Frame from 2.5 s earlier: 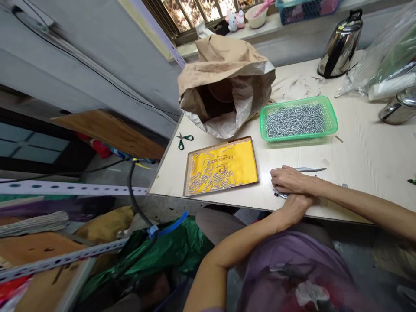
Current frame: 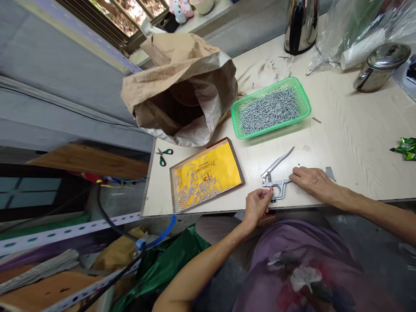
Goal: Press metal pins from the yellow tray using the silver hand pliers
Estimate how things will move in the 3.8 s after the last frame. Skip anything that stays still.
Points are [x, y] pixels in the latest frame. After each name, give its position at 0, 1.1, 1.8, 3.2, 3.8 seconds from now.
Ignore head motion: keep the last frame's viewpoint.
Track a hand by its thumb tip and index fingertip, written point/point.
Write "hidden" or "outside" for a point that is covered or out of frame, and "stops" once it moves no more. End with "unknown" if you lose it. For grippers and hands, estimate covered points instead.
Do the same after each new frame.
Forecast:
silver hand pliers: [278, 180] [277, 181] [287, 178] [275, 173] [279, 182]
left hand: [275, 189]/[272, 196] [271, 192]/[270, 202] [294, 180]/[292, 171] [313, 198]/[309, 182] [210, 148]/[210, 149]
right hand: [298, 177]/[296, 184] [293, 180]/[290, 164] [298, 176]/[297, 171] [255, 187]/[257, 191] [280, 142]/[278, 143]

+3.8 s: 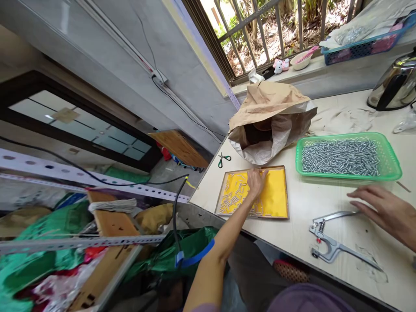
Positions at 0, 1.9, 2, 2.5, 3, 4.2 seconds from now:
left hand: [265, 170]/[263, 171] [217, 195]/[223, 200] [218, 195]/[223, 200] [257, 182]/[260, 180] [268, 187]/[269, 192] [316, 241]/[310, 244]

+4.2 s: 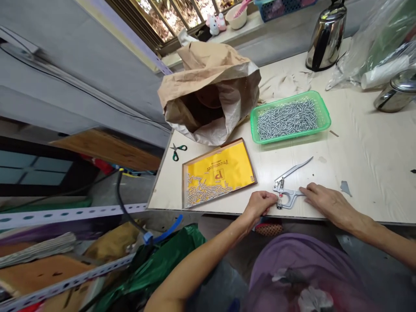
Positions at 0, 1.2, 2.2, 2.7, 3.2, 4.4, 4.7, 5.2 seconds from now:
silver hand pliers: [289, 189] [289, 191] [298, 186] [294, 191] [295, 184] [294, 191] [293, 192] [283, 195]
left hand: [280, 196]/[276, 200] [283, 202]/[283, 207] [303, 189]/[294, 176] [308, 189]/[303, 185] [297, 186]/[292, 174] [259, 145]/[259, 139] [191, 178]/[196, 178] [196, 179]/[200, 180]
right hand: [308, 195]/[300, 193] [304, 193]/[293, 169] [305, 182]/[299, 175] unknown

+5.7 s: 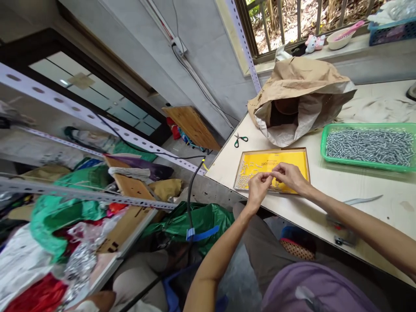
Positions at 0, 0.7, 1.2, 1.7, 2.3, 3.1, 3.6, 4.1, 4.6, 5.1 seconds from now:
small metal pin: [271, 174] [272, 180] [326, 218] [334, 228] [335, 230] [335, 230] [336, 233] [335, 232] [335, 234] hidden
left hand: [273, 176]/[273, 176] [277, 179]/[272, 182] [331, 218]/[324, 219] [341, 228]/[330, 233] [342, 231]/[334, 236] [337, 234]/[333, 239] [337, 234]/[333, 239] [336, 235]/[335, 239] [336, 234]/[335, 241] [354, 235]/[349, 222]
right hand: [270, 171]/[273, 174] [284, 176]/[280, 178] [379, 225]/[364, 219] [379, 239]/[362, 227] [381, 233]/[367, 230] [384, 231]/[371, 232] [381, 232]/[370, 232] [362, 234]/[356, 205] [366, 233]/[360, 208] [365, 230]/[365, 213]

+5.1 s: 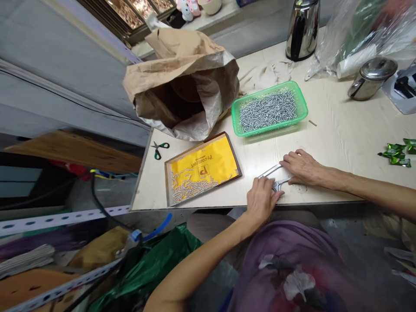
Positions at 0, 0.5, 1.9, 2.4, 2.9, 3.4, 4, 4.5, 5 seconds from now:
small metal pin: hidden hidden hidden hidden hidden hidden [253, 182] [266, 191] [266, 190]
left hand: [278, 189]/[274, 181] [286, 182]/[282, 165] [299, 192]/[294, 178] [280, 217]/[284, 210] [236, 170]/[236, 171] [231, 170]/[235, 170] [251, 182]/[251, 183] [267, 192]/[266, 194] [267, 193]/[267, 196]
right hand: [287, 180]/[284, 167] [292, 180]/[285, 164] [280, 149]/[279, 151] [263, 189]/[269, 191] [259, 116]/[257, 110] [286, 175]/[284, 178] [290, 179]/[289, 183] [296, 178]/[290, 184] [296, 179]/[290, 186]

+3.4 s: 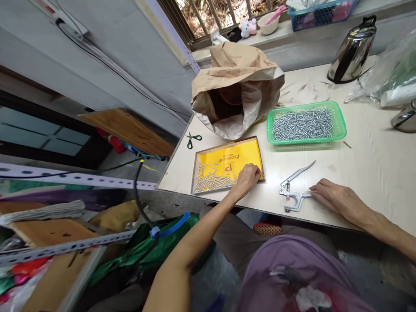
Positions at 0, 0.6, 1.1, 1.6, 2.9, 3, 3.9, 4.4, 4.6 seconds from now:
small metal pin: hidden [276, 190] [287, 202] [287, 201] hidden hidden hidden hidden hidden
left hand: [255, 173]/[258, 174] [274, 189]/[274, 190] [288, 203]/[287, 205] [287, 205]/[288, 208] [306, 197]/[308, 178] [306, 196]/[308, 179] [276, 193]/[278, 190] [273, 189]/[275, 195] [278, 191]/[279, 197]
right hand: [315, 190]/[310, 193] [315, 196]/[312, 200] [322, 197]/[314, 201] [321, 198]/[314, 203] [315, 196]/[309, 178] [315, 196]/[310, 179] [312, 197]/[308, 185] [313, 189]/[308, 191] [312, 188]/[307, 191]

